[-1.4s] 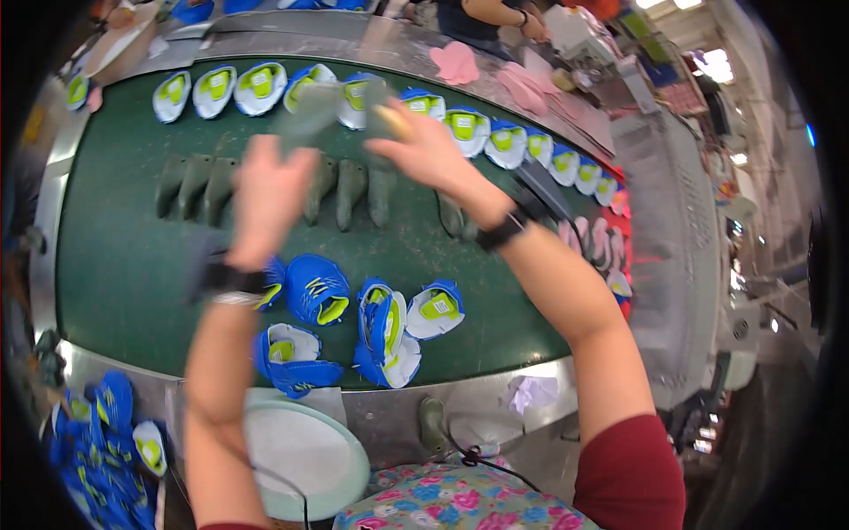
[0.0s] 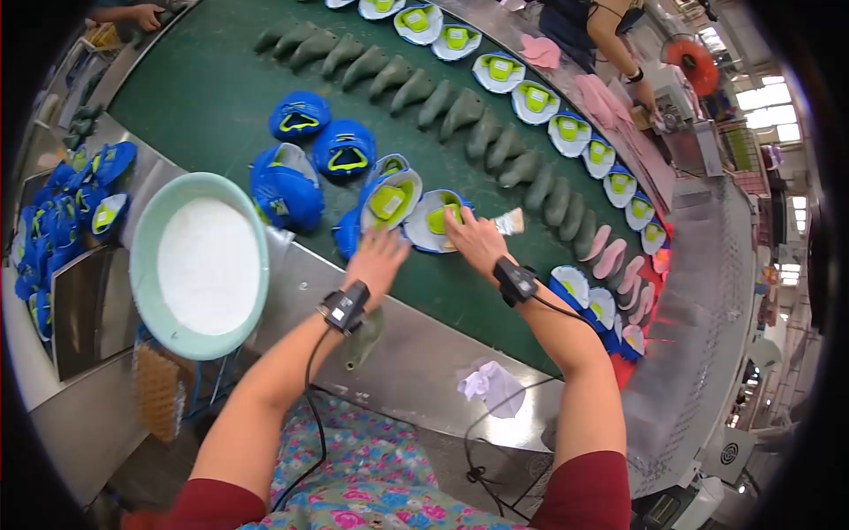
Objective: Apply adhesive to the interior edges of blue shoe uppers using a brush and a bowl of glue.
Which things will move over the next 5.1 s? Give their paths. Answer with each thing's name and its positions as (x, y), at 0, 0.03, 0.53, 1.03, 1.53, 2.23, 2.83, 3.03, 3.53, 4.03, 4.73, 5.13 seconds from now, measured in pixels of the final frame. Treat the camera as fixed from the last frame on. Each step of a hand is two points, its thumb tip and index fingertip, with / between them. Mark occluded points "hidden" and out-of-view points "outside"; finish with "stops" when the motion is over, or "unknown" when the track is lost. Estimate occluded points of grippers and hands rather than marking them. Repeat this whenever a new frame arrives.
wooden-handled glue brush: (496, 225) (498, 223) (500, 378) (266, 300) (208, 245) (210, 259) (493, 338) (573, 379) (565, 339) (474, 241) (271, 408) (185, 234)
blue shoe upper: (436, 220) (439, 220) (488, 359) (301, 529) (149, 309) (140, 267) (405, 355) (499, 291) (545, 260) stops
blue shoe upper: (390, 201) (390, 201) (390, 201) (390, 201) (390, 201) (390, 201) (390, 201) (390, 201) (390, 201) (389, 188) (235, 344) (155, 343)
left hand: (392, 271)/(404, 244) (386, 261)/(399, 239) (446, 377)/(464, 308) (312, 528)/(316, 490) (167, 328)/(161, 295) (152, 282)/(150, 256) (376, 321)/(385, 318) (463, 296)/(463, 271) (371, 212)/(359, 174) (361, 182)/(360, 163) (254, 386)/(222, 299) (145, 356)/(141, 324)
right hand: (466, 235)/(462, 224) (468, 234)/(464, 222) (475, 389)/(479, 366) (238, 278)/(262, 286) (205, 254)/(206, 239) (200, 255)/(211, 255) (493, 333)/(494, 335) (581, 371)/(577, 375) (568, 318)/(555, 322) (463, 236)/(463, 218) (260, 425)/(221, 369) (175, 229)/(190, 235)

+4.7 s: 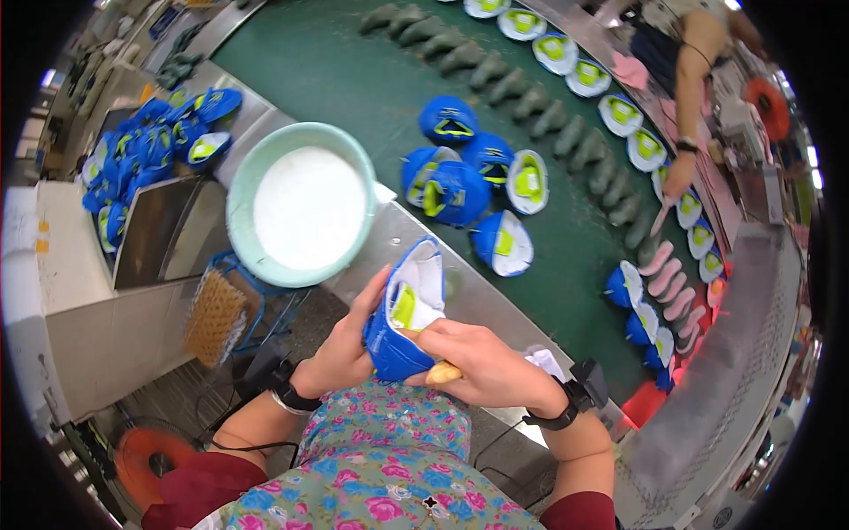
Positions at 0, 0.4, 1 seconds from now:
wooden-handled glue brush: (440, 372) (330, 198) (296, 184)
blue shoe upper: (405, 313) (269, 296) (271, 237)
left hand: (407, 352)/(395, 271) (255, 307)/(253, 275) (255, 245)/(254, 216)
right hand: (420, 387)/(398, 334) (319, 191)/(333, 200) (295, 184)/(298, 177)

